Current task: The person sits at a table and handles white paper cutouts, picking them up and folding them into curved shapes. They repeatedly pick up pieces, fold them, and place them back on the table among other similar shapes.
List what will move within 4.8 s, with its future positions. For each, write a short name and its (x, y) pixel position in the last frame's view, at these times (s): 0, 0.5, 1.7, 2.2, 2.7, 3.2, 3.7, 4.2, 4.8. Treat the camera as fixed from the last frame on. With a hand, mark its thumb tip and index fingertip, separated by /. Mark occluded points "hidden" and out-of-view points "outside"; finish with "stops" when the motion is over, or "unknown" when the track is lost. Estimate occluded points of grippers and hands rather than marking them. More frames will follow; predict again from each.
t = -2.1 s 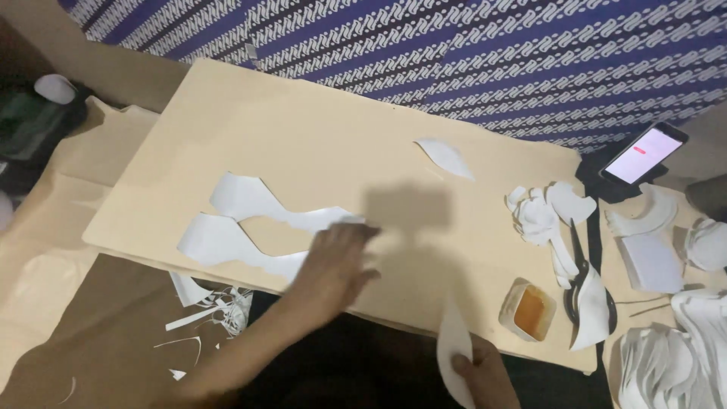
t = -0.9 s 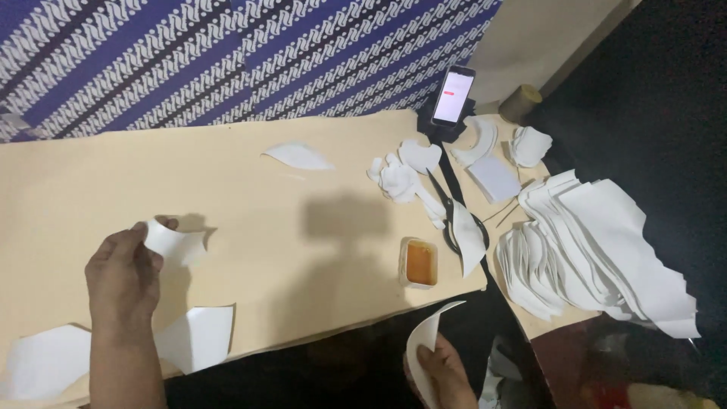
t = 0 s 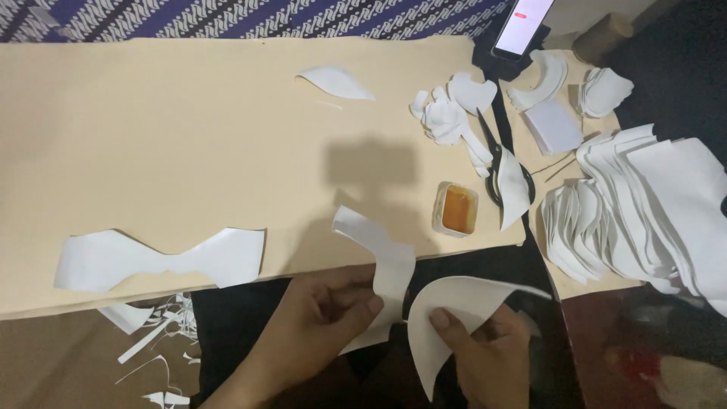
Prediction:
white bow-shaped cutout: (393, 270) (394, 278) (402, 292) (405, 290) (403, 295) (396, 294) (396, 292) (374, 300) (369, 287)
white leaf-shaped cutout: (445, 309) (437, 319) (412, 341) (400, 342) (395, 348) (389, 347) (396, 339) (387, 338) (387, 324)
left hand: (381, 301)/(398, 271) (381, 312)/(400, 287) (384, 333)/(394, 306) (388, 337)/(389, 315) (384, 335)/(384, 323) (382, 332)/(379, 321) (397, 330)/(390, 322) (394, 325)/(390, 322) (390, 315)/(391, 289)
right hand: (435, 312)/(449, 294) (424, 322)/(437, 300) (415, 330)/(411, 331) (410, 338)/(412, 332) (413, 340)/(416, 336) (415, 345)/(417, 329) (409, 335)/(412, 334) (404, 328)/(416, 310) (412, 296)/(434, 279)

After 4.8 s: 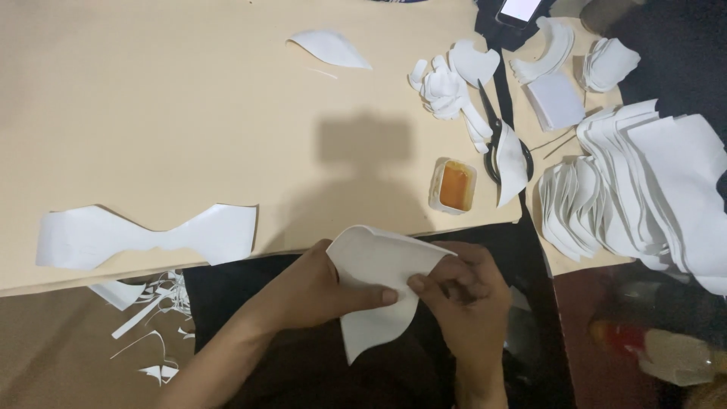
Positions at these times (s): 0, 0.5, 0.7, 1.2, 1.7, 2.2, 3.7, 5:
white bow-shaped cutout: (369, 267) (362, 288) (365, 266) (375, 279) (376, 285) (380, 286) (388, 277) (397, 274)
white leaf-shaped cutout: (389, 304) (403, 272) (407, 264) (414, 265) (408, 258) (408, 254) (401, 312) (421, 304)
left hand: (393, 296)/(393, 269) (373, 233)/(337, 265) (378, 265)/(362, 287) (382, 257)/(375, 285) (391, 259)/(384, 267) (382, 241)/(377, 257) (381, 309)/(359, 300) (382, 306)/(368, 294)
right hand: (414, 276)/(437, 259) (396, 263)/(422, 207) (402, 255)/(417, 214) (399, 267)/(412, 233) (409, 262)/(419, 238) (405, 277)/(425, 247) (417, 274)/(400, 255) (463, 241)/(460, 217)

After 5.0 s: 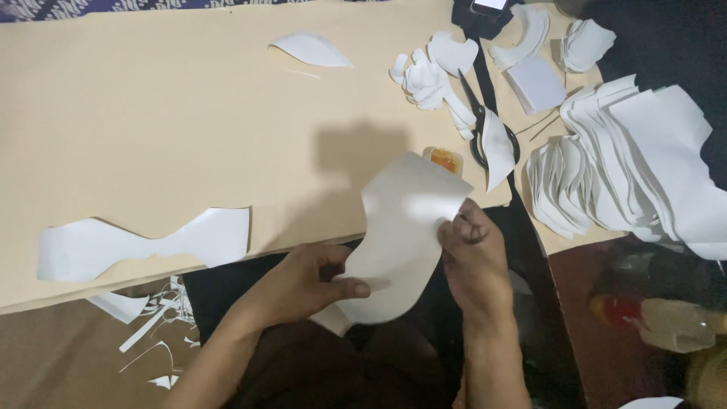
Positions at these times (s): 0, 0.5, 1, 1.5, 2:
white bow-shaped cutout: (384, 259) (355, 252) (346, 227) (378, 262) (377, 267)
white leaf-shaped cutout: (409, 286) (382, 232) (383, 214) (393, 290) (393, 297)
left hand: (369, 289)/(356, 280) (379, 257)/(364, 222) (345, 232)/(350, 214) (358, 282)/(349, 281) (352, 287)/(345, 280)
right hand: (446, 222)/(443, 201) (369, 274)/(403, 211) (375, 325)/(373, 258) (403, 246)/(393, 227) (399, 233)/(383, 231)

